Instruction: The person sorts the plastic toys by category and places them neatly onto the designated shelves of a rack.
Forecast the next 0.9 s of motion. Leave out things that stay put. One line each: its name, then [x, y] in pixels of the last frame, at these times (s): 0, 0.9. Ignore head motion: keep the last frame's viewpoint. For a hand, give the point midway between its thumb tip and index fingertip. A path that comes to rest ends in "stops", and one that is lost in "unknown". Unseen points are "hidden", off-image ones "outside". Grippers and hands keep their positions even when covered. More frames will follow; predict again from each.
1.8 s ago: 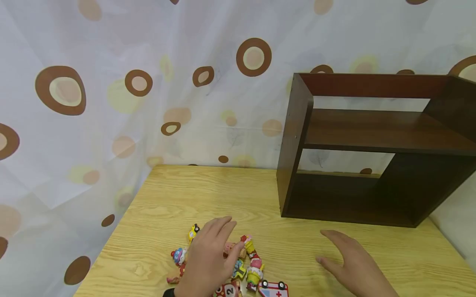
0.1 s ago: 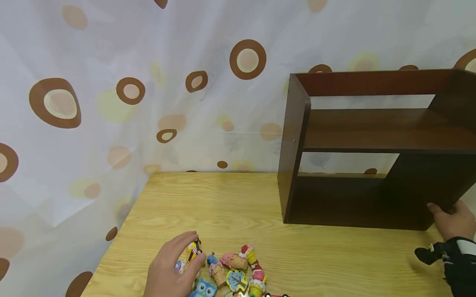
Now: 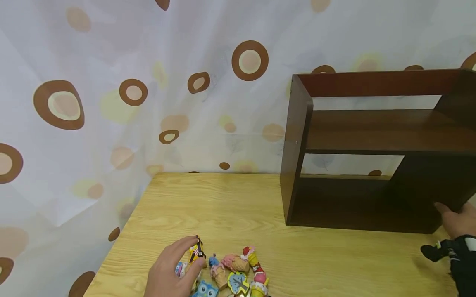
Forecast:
right hand: [446, 198] [430, 205]

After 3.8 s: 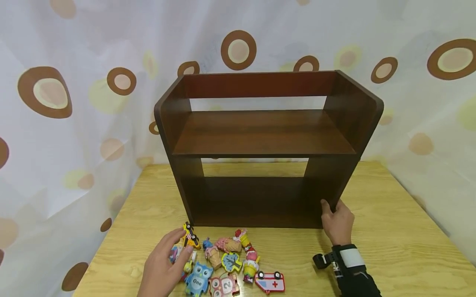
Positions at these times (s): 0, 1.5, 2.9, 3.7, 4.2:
blue owl toy: [198, 279] [198, 279] [203, 281] [203, 231] [227, 193]
left hand: [199, 232] [206, 278] [212, 275] [214, 229] [236, 187]

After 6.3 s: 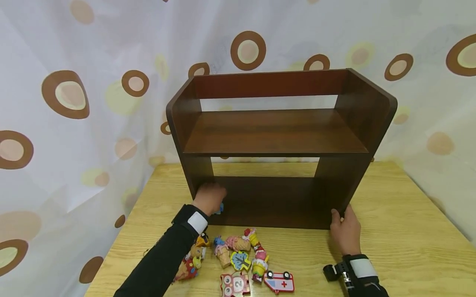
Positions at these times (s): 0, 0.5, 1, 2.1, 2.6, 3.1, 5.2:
left hand: [226, 197] [225, 200] [232, 191] [221, 218] [198, 230] [207, 241] unknown

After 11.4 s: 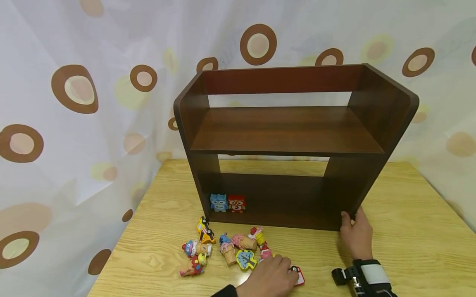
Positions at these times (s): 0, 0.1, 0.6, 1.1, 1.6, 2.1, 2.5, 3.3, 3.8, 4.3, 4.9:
red and white toy ambulance: hidden [294, 278] [300, 279] [301, 275] [300, 276] [293, 212] [282, 190] [270, 197] [263, 205] [261, 208] [258, 208]

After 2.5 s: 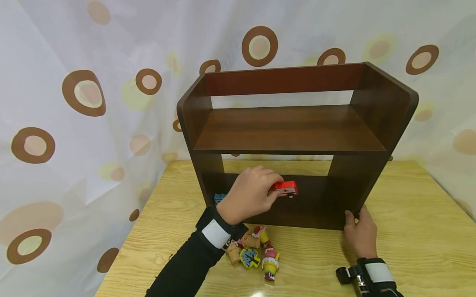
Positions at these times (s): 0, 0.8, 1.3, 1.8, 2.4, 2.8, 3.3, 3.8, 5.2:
red and white toy ambulance: [284, 189] [273, 196] [266, 204] [264, 208] stops
left hand: [286, 186] [276, 194] [269, 201] [267, 204] [266, 199] [265, 199] [228, 194] [210, 202] [217, 224]

